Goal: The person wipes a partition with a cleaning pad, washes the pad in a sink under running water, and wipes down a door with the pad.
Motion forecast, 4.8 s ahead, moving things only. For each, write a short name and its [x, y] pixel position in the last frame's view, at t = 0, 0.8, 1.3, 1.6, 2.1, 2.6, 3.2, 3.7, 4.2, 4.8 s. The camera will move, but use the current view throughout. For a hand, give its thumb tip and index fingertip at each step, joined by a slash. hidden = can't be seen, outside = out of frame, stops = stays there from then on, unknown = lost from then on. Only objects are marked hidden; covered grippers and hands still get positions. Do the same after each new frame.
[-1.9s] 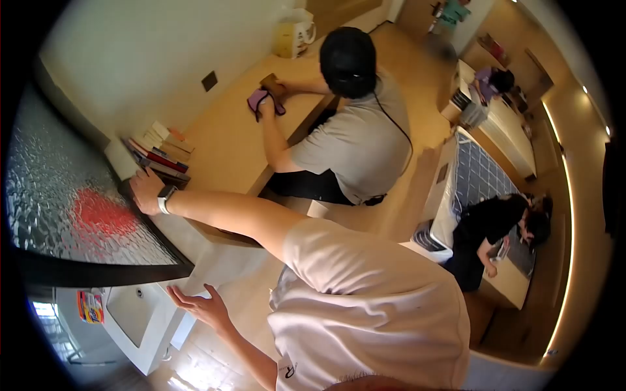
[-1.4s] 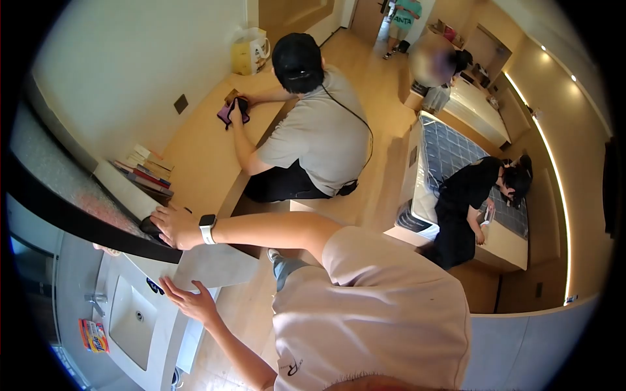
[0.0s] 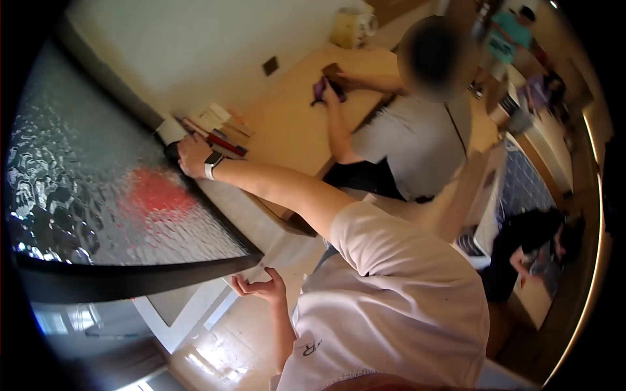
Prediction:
black and yellow cleaning pad: [174, 152] [267, 259] [266, 252] [264, 248] [280, 251] [230, 295] [201, 259] [209, 257] [212, 258] [193, 251]
left hand: [263, 268]/[239, 275] [266, 309]/[245, 299] [249, 303]/[215, 292] [228, 286]/[225, 281] [231, 281]/[222, 279] [230, 280]/[220, 274] [231, 283]/[225, 265] [228, 283]/[222, 260] [222, 276]/[219, 260] [154, 244]/[144, 238]
right hand: [179, 161]/[181, 148] [268, 264]/[266, 250] [271, 256]/[270, 245] [269, 252]/[267, 241] [286, 262]/[288, 251] [231, 304]/[235, 292] [200, 274]/[201, 256] [199, 273]/[200, 251] [203, 274]/[203, 253] [199, 267]/[192, 251]

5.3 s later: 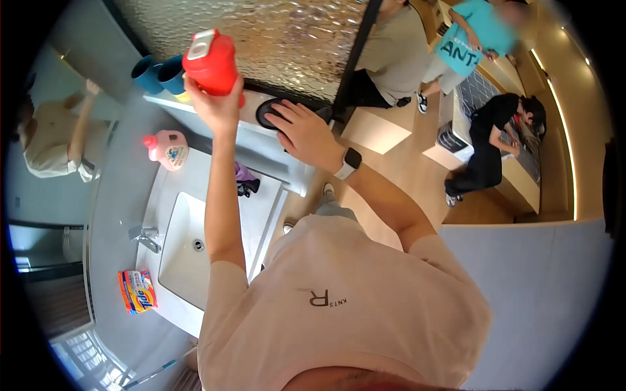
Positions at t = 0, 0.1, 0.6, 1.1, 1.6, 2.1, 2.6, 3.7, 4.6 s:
black and yellow cleaning pad: [275, 113] [271, 112] [221, 101] [304, 121] [271, 109] [303, 132] [367, 74] [173, 60] [315, 76]
red shaker bottle: [214, 65] [202, 74] [158, 119] [208, 78] [220, 71] [220, 71] stops
left hand: [241, 75]/[190, 68] [234, 86]/[181, 79] [193, 115]/[133, 121] [239, 83]/[187, 76] [253, 83]/[205, 72] [255, 98]/[216, 78] [294, 117]/[277, 105] [368, 46]/[358, 26] [350, 49]/[326, 20]
right hand: [283, 134]/[271, 116] [279, 132]/[269, 114] [229, 117]/[219, 101] [316, 143]/[304, 121] [274, 128]/[267, 109] [312, 144]/[300, 126] [383, 71]/[366, 61] [177, 63]/[175, 62] [326, 85]/[312, 73]

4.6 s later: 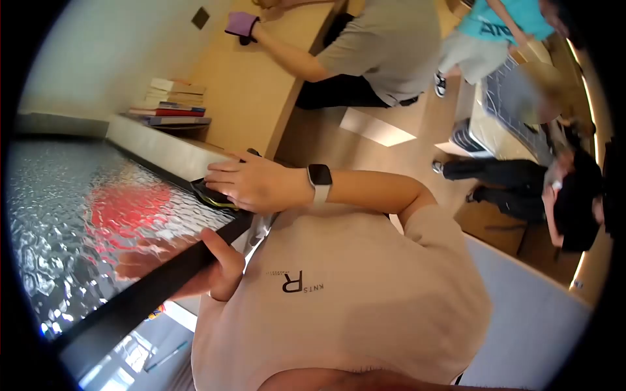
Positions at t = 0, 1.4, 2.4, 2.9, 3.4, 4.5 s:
black and yellow cleaning pad: [215, 193] [210, 192] [114, 139] [110, 138] [158, 164] [115, 132]
left hand: [202, 235]/[133, 271] [214, 266]/[177, 251] [248, 217]/[196, 236] [242, 214]/[227, 219] [249, 215]/[224, 216] [219, 204]/[175, 230]
right hand: [231, 202]/[213, 187] [226, 202]/[210, 190] [120, 145]/[118, 134] [115, 141]/[109, 134] [182, 177]/[157, 169] [122, 146]/[119, 141]

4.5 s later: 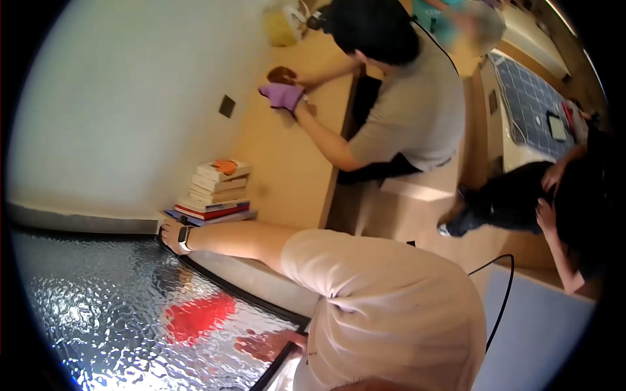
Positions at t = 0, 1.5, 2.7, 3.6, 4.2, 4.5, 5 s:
black and yellow cleaning pad: [163, 233] [403, 357] outside [263, 337] [247, 379] [249, 384] [255, 380]
left hand: [273, 319]/[237, 338] [338, 349]/[337, 346] outside outside outside outside outside
right hand: [172, 246]/[168, 240] [400, 358]/[404, 348] outside/[274, 388] [269, 341]/[260, 334] [248, 385]/[239, 379] [249, 387]/[240, 383] [262, 382]/[251, 380]

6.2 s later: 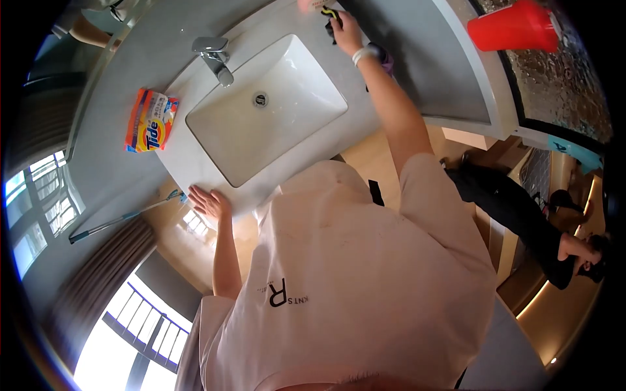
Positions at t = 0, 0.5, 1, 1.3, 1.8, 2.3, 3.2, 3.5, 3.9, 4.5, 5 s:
black and yellow cleaning pad: [333, 21] [324, 47] [324, 116] [248, 152] [293, 139] [302, 96] [257, 152] [260, 169] [222, 178] [237, 155] [247, 140]
right hand: [330, 19]/[331, 12] [326, 57]/[319, 47] [323, 119]/[320, 110] [257, 149]/[253, 145] [303, 133]/[294, 127] [298, 114]/[298, 102] [255, 158]/[253, 146] [268, 171]/[260, 170] [221, 181]/[218, 187] [231, 130]/[238, 130] [240, 122]/[247, 133]

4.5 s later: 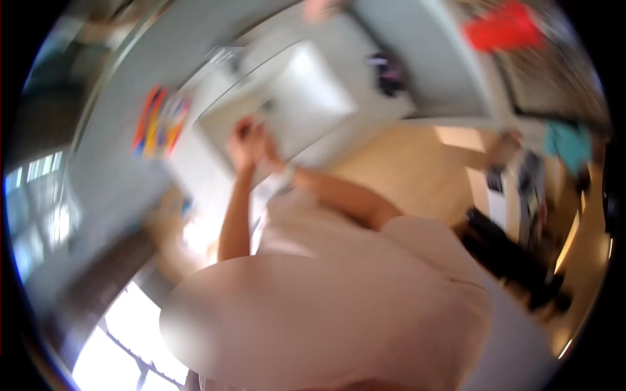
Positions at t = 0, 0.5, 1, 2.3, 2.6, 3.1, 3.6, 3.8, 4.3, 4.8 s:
black and yellow cleaning pad: [252, 156] [260, 143] [254, 105] [255, 97] [258, 88] [261, 101] [264, 111] [264, 99] [260, 100] [254, 117]
left hand: [254, 125]/[248, 123] [241, 123]/[247, 131] [238, 97]/[243, 96] [257, 82]/[248, 79] [256, 78]/[253, 73] [245, 92]/[250, 100] [241, 97]/[250, 99] [252, 87]/[253, 88] [261, 84]/[253, 88] [263, 104]/[257, 104]
right hand: [245, 132]/[251, 132] [254, 124]/[259, 136] [261, 32]/[249, 43] [255, 81]/[244, 86] [256, 78]/[245, 82] [254, 104]/[254, 110] [266, 101]/[264, 109] [263, 90]/[256, 90] [261, 88]/[253, 96] [261, 131]/[254, 100]

